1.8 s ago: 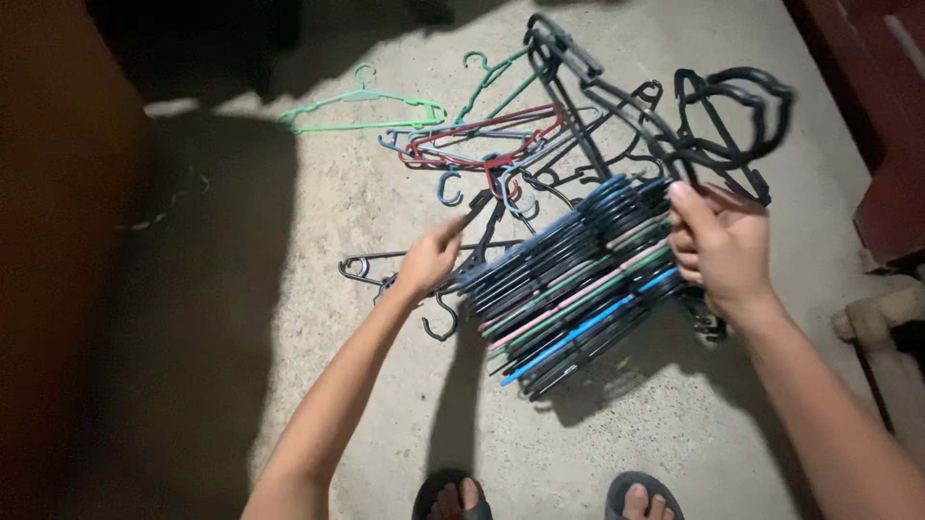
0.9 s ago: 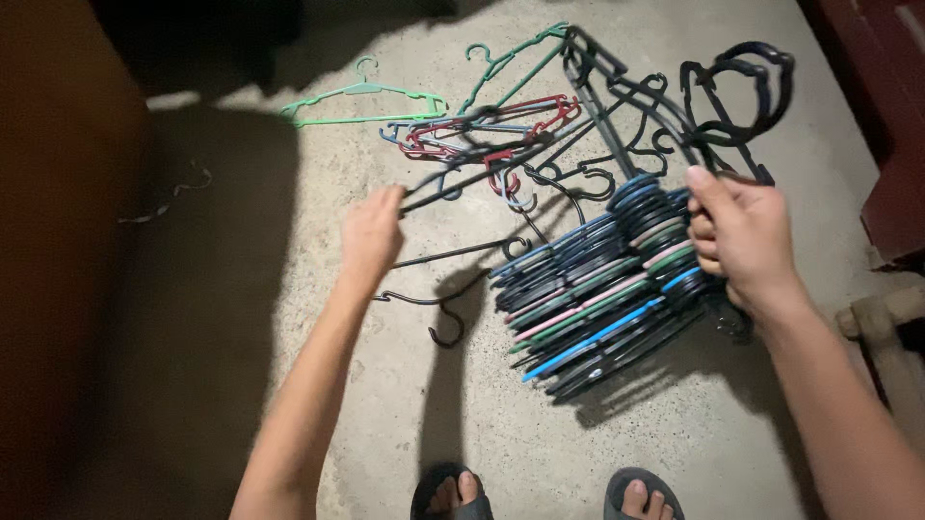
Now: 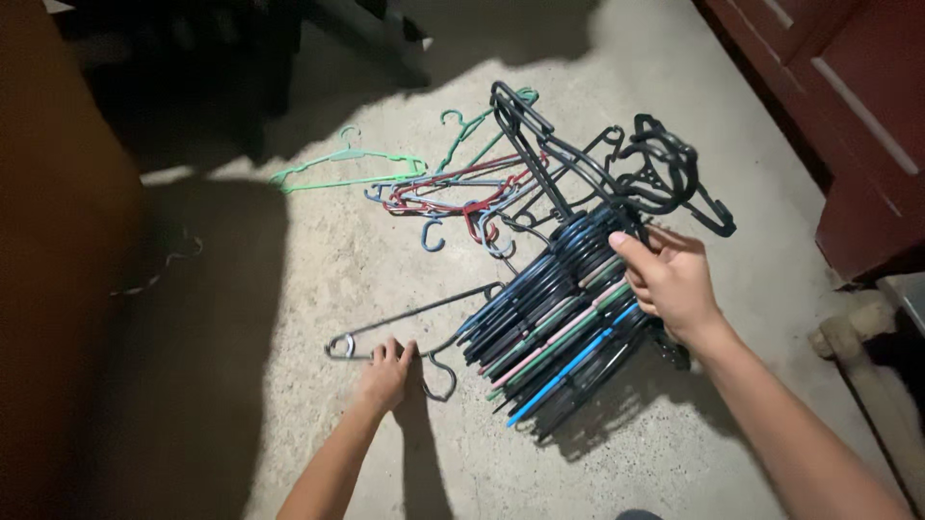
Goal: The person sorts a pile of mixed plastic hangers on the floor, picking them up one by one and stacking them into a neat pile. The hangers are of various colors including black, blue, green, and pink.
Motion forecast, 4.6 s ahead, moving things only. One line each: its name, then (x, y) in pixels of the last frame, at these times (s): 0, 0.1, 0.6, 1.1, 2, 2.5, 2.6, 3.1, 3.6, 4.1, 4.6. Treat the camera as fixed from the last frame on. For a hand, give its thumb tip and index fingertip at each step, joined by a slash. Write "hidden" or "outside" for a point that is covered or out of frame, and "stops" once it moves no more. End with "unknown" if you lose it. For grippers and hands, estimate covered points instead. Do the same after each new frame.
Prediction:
bundle of mixed plastic hangers: (571, 296) (573, 301) (571, 313) (566, 320) (570, 338) (559, 339) (568, 321) (669, 260) (716, 291) (642, 300) (579, 320)
thin black hanger: (416, 329) (418, 342) (384, 306) (500, 230) (413, 285) (452, 290) (489, 279) hidden hidden hidden hidden
pale blue hanger: (484, 195) (484, 195) (484, 195) (484, 195) (484, 195) (484, 195) (484, 195) (484, 195) (552, 134) (555, 181) (496, 227)
red plastic hanger: (465, 191) (465, 191) (465, 191) (465, 191) (465, 191) (465, 191) (465, 191) (465, 191) (465, 191) (570, 204) (461, 278)
left hand: (401, 383)/(409, 347) (396, 374)/(405, 351) (366, 319)/(367, 307) (451, 273)/(457, 275) (482, 247)/(479, 246) (520, 264)/(525, 265) (514, 276)/(526, 269) (481, 306)/(493, 297) (502, 263)/(507, 252) (541, 186)/(559, 175) (451, 171)/(463, 158)
right hand: (617, 241)/(638, 262) (614, 243)/(634, 263) (615, 245)/(626, 269) (607, 248)/(613, 268) (597, 264)/(614, 288) (606, 263)/(609, 286) (618, 258)/(623, 281) (744, 213)/(741, 242) (808, 256)/(806, 275) (696, 255)/(689, 270) (621, 250)/(625, 273)

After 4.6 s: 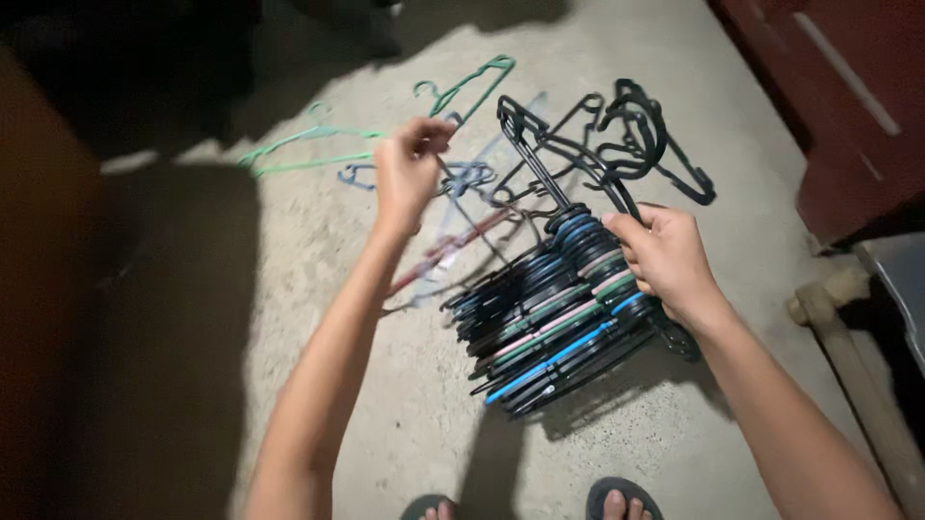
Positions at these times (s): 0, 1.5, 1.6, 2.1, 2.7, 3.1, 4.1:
bundle of mixed plastic hangers: (567, 289) (622, 245) (616, 224) (620, 185) (586, 201) (553, 229) (582, 214)
pale blue hanger: (477, 195) (576, 177) (562, 170) (558, 130) (515, 153) (502, 172) hidden
red plastic hanger: (448, 253) (460, 240) (460, 240) (450, 262) (409, 214) (478, 161) (518, 127)
blue plastic hanger: (419, 179) (419, 179) (419, 179) (419, 179) (419, 179) (419, 179) (440, 156)
left hand: (433, 143)/(445, 129) (591, 149)/(591, 140) (535, 145)/(538, 142) (469, 304)/(467, 278) (397, 224)/(397, 213) (480, 184)/(490, 165) (444, 156)/(447, 144)
right hand: (607, 217)/(611, 240) (689, 182)/(688, 203) (701, 166)/(696, 188) (698, 147)/(691, 168) (644, 158)/(646, 177) (603, 171)/(602, 191) (636, 160)/(627, 174)

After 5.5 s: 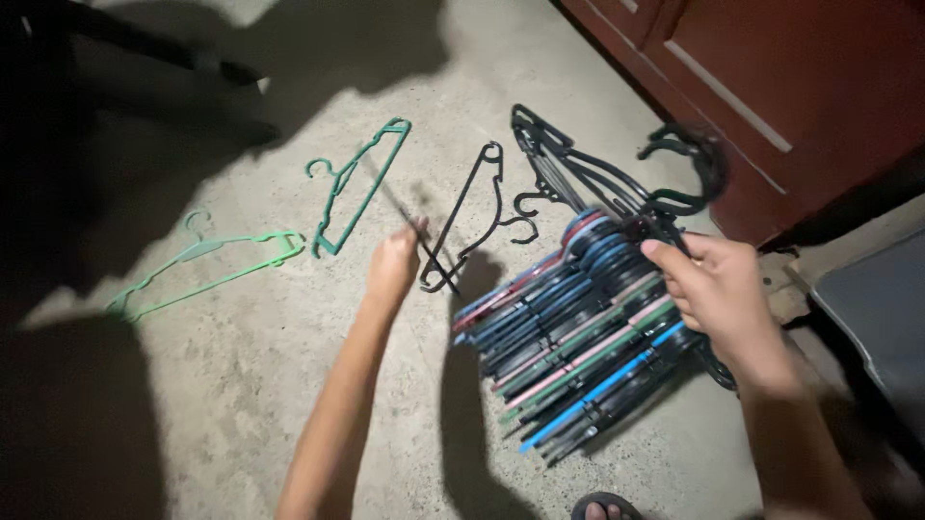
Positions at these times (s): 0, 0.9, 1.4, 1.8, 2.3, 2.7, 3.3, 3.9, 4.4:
bundle of mixed plastic hangers: (590, 306) (551, 313) (581, 280) (616, 280) (606, 305) (577, 330) (545, 345) (535, 346) (564, 331)
red plastic hanger: (532, 272) (478, 297) (531, 243) (566, 239) (549, 282) (527, 305) (503, 308) (490, 308) (519, 296)
thin dark gray hanger: (409, 224) (499, 264) hidden hidden hidden hidden hidden hidden hidden
thin black hanger: (471, 220) (471, 220) (480, 211) (469, 221) (411, 204) (358, 278) (437, 358) (456, 350) (529, 261)
left hand: (410, 245)/(424, 232) (510, 251)/(522, 234) (468, 284)/(464, 250) (450, 283)/(445, 269) (349, 239)/(362, 229) (295, 212)/(301, 193) (484, 256)/(469, 250) (477, 249)/(483, 251) (497, 253)/(500, 234)
right hand: (650, 249)/(656, 272) (576, 273)/(578, 293) (645, 248)/(643, 265) (681, 246)/(691, 271) (676, 266)/(681, 291) (636, 281)/(627, 289) (577, 316)/(575, 316) (571, 324)/(572, 318) (634, 303)/(625, 303)

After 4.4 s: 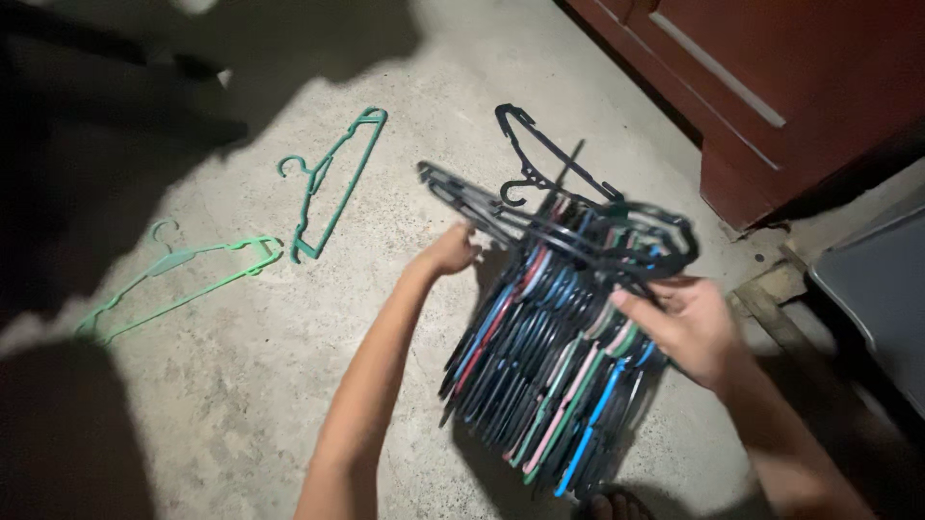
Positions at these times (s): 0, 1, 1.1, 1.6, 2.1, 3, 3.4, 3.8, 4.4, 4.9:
bundle of mixed plastic hangers: (552, 335) (608, 276) (599, 282) (548, 350) (529, 401) (506, 423) (495, 394) (483, 343) (491, 319) (508, 349)
red plastic hanger: (506, 311) (564, 249) (557, 254) (502, 312) (471, 374) (431, 427) (441, 376) (432, 330) (447, 311) (453, 335)
thick black hanger: (554, 163) (515, 157) (499, 172) (431, 313) (418, 418) (444, 476) hidden hidden hidden hidden
dark green hanger: (335, 183) (335, 183) (335, 183) (335, 183) (335, 183) (335, 183) (335, 183) (335, 183) (340, 202) (394, 272)
left hand: (477, 247)/(480, 227) (497, 230)/(512, 208) (500, 228)/(502, 209) (490, 273)/(472, 270) (365, 332)/(380, 316) (424, 298)/(409, 294) (359, 300)/(363, 282) (313, 301)/(300, 271) (336, 288)/(319, 276) (363, 344)/(370, 323)
right hand: (623, 304)/(614, 303) (683, 251)/(702, 282) (664, 250)/(689, 281) (598, 299)/(596, 313) (572, 332)/(590, 360) (545, 364)/(568, 382) (541, 332)/(553, 349) (539, 307)/(539, 318) (544, 294)/(547, 308) (551, 299)/(556, 318)

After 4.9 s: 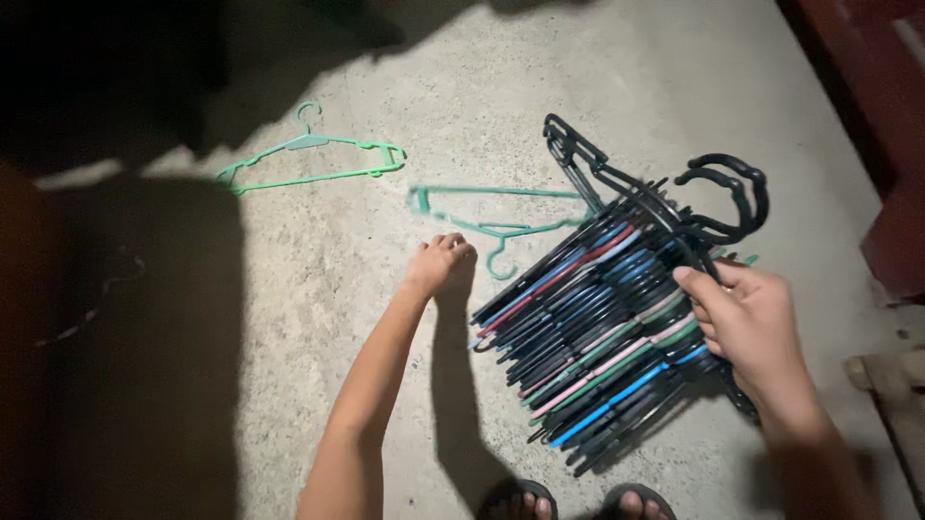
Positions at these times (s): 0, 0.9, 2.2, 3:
bundle of mixed plastic hangers: (614, 306) (625, 333) (552, 252) (560, 297)
red plastic hanger: (564, 274) (568, 302) (506, 237) (507, 267)
dark green hanger: (503, 212) (490, 216) (507, 214) (514, 233)
light green hanger: (311, 162) (311, 162) (315, 177) (427, 257)
left hand: (456, 265)/(468, 249) (523, 212)/(518, 207) (392, 197)/(395, 179) (388, 251)/(389, 231)
right hand: (682, 273)/(681, 294) (699, 293)/(697, 315) (607, 231)/(611, 247) (636, 260)/(638, 280)

